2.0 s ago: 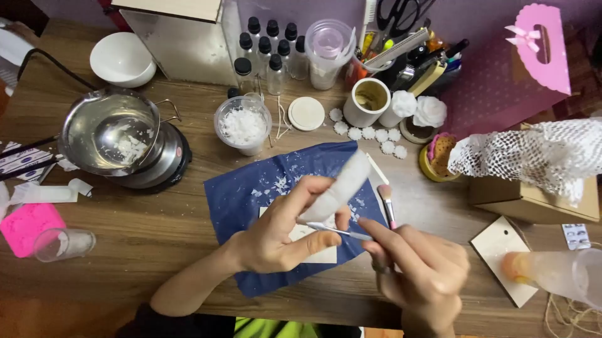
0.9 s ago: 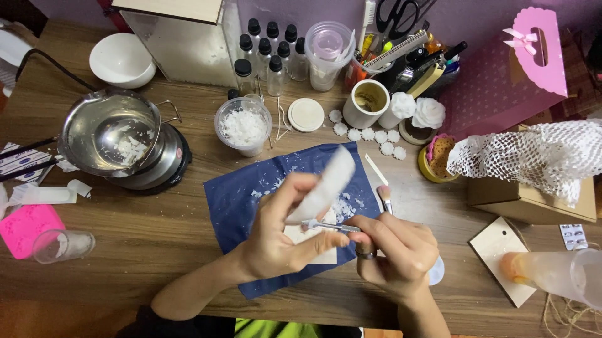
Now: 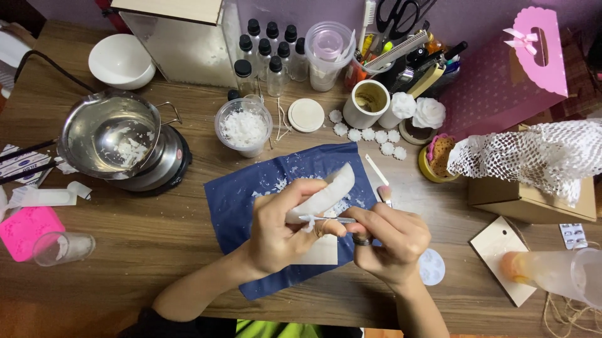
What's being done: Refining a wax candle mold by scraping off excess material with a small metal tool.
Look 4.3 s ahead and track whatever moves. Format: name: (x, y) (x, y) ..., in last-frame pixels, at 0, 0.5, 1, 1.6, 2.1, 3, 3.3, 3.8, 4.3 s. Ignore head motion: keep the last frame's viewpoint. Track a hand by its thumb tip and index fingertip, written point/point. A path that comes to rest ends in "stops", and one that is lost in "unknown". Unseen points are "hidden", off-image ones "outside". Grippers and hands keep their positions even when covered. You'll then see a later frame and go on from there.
white wax ring: (322, 196) (304, 159) (295, 157) (301, 163) (301, 167) (314, 193) (315, 194) (303, 185) (321, 198)
thin metal scraping tool: (357, 221) (374, 197) (384, 202) (381, 202) (382, 200) (342, 258) (331, 273) (360, 280) (391, 238)
left hand: (335, 225)/(327, 191) (328, 217)/(311, 160) (316, 185)/(304, 159) (324, 197)/(305, 161) (326, 198)/(309, 160) (329, 215)/(321, 197) (331, 215)/(326, 196) (322, 200)/(309, 179) (321, 208)/(324, 193)
right hand: (354, 220)/(347, 216) (373, 198)/(369, 195) (378, 202)/(380, 193) (377, 200)/(378, 191) (378, 195)/(375, 196) (347, 249)/(352, 252) (330, 274)/(342, 272) (361, 299)/(351, 290) (357, 244)/(366, 247)

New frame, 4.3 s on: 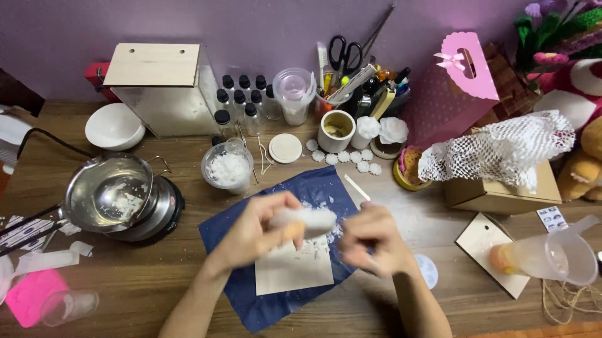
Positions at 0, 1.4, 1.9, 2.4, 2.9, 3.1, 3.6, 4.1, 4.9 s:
white wax ring: (304, 222) (298, 190) (288, 191) (281, 192) (271, 205) (277, 208) (266, 193) (266, 201) (287, 208)
thin metal scraping tool: (369, 248) (330, 267) (348, 225) (337, 234) (328, 236) (329, 235) (324, 231) (325, 231) (326, 238)
left hand: (305, 230)/(306, 217) (291, 206)/(315, 198) (323, 257)/(317, 212) (322, 241)/(314, 205) (325, 243)/(289, 226) (326, 238)/(293, 235) (319, 237)/(284, 223) (318, 236)/(279, 227) (319, 247)/(289, 236)
right hand: (338, 258)/(349, 260) (324, 277)/(336, 273) (341, 228)/(337, 227) (336, 235)/(338, 243) (326, 238)/(326, 243) (327, 236)/(327, 243) (322, 232)/(324, 240) (323, 232)/(325, 241) (323, 238)/(322, 242)

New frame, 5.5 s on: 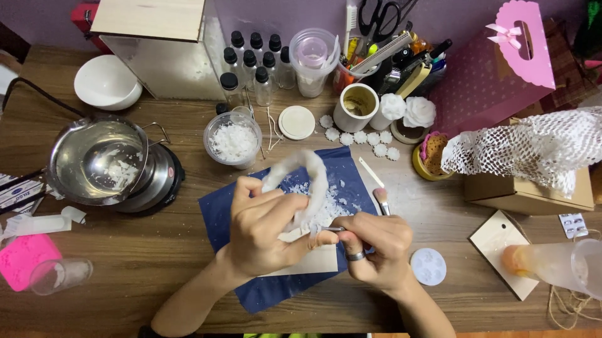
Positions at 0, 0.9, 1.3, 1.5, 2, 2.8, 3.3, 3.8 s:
white wax ring: (294, 189) (284, 172) (278, 172) (282, 172) (283, 170) (297, 187) (300, 193) (288, 200)
thin metal scraping tool: (343, 229) (357, 220) (364, 222) (365, 223) (380, 222) (345, 235) (341, 242) (342, 245)
left hand: (336, 239)/(304, 220) (325, 228)/(303, 203) (310, 205)/(293, 192) (323, 223)/(301, 193) (320, 216)/(304, 188) (348, 246)/(317, 214) (343, 255)/(304, 231) (342, 259)/(302, 232)
right hand: (343, 234)/(334, 232) (353, 220)/(350, 223) (355, 221)/(356, 213) (354, 222)/(356, 213) (378, 226)/(372, 210) (345, 235)/(337, 236) (338, 244)/(331, 243) (353, 243)/(331, 240)

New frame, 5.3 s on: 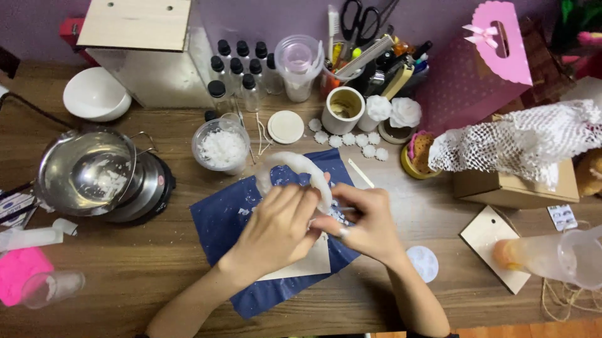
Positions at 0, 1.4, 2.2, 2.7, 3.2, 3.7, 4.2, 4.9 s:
white wax ring: (293, 184) (308, 182) (292, 183) (295, 191) (282, 217) (277, 227) stops
thin metal scraping tool: (353, 209) (344, 203) (322, 221) (323, 229) (345, 257) (343, 253) (346, 248) (347, 241)
left hand: (319, 223)/(317, 201) (320, 216)/(328, 200) (325, 223)/(303, 218) (331, 236)/(301, 216) (284, 228)/(267, 226) (293, 240)/(274, 222) (295, 238)/(280, 219) (291, 239)/(273, 221)
right hand: (309, 220)/(322, 207) (338, 202)/(336, 205) (329, 221)/(308, 221) (322, 234)/(318, 242) (324, 265)/(331, 260) (337, 263)/(331, 258) (343, 252)/(329, 247) (348, 245)/(334, 250)

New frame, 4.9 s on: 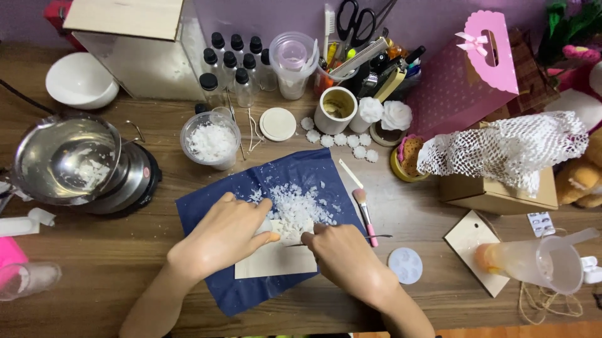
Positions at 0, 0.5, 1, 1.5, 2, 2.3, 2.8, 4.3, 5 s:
white wax ring: (263, 226) (261, 227) (261, 228) (261, 228) (263, 228) (277, 241) hidden (226, 238) (314, 191)
thin metal scraping tool: (334, 241) (330, 249) (328, 248) (328, 247) (327, 247) (319, 259) (316, 252) (333, 285) (364, 214)
left hand: (278, 238)/(261, 219) (275, 237)/(261, 218) (275, 239)/(258, 220) (275, 241)/(258, 222) (278, 241)/(260, 221) (288, 254)/(279, 228) (273, 261)/(282, 244) (264, 254)/(246, 231) (317, 232)/(298, 202)
right hand: (334, 246)/(321, 250) (321, 251)/(317, 252) (313, 251)/(317, 254) (331, 251)/(313, 247) (332, 252)/(314, 247) (319, 265)/(305, 257) (297, 266)/(291, 262) (331, 287)/(312, 288) (325, 202)/(318, 199)

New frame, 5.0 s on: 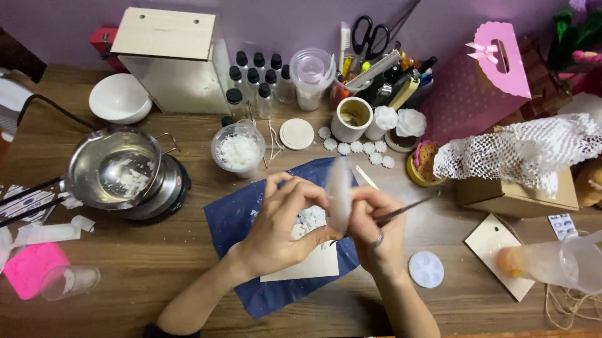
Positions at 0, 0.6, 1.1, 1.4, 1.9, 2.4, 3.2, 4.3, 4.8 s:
white wax ring: (338, 196) (316, 222) (310, 182) (305, 194) (310, 207) (289, 179) (295, 189) (309, 184) (290, 175)
thin metal scraping tool: (387, 217) (392, 223) (369, 203) (382, 216) (364, 216) (336, 227) (345, 231) (365, 216) (376, 216)
left hand: (342, 234)/(324, 206) (314, 233)/(321, 243) (314, 223)/(312, 205) (295, 222)/(293, 226) (321, 231)/(324, 230) (337, 247)/(326, 183) (337, 240)/(316, 214) (318, 225)/(330, 206) (325, 208)/(315, 186)
right hand: (349, 206)/(341, 204) (354, 211)/(343, 197) (366, 199)/(357, 206) (356, 204)/(363, 167) (332, 210)/(328, 181) (328, 226)/(325, 228) (349, 228)/(329, 222) (347, 213)/(353, 224) (339, 217)/(351, 221)

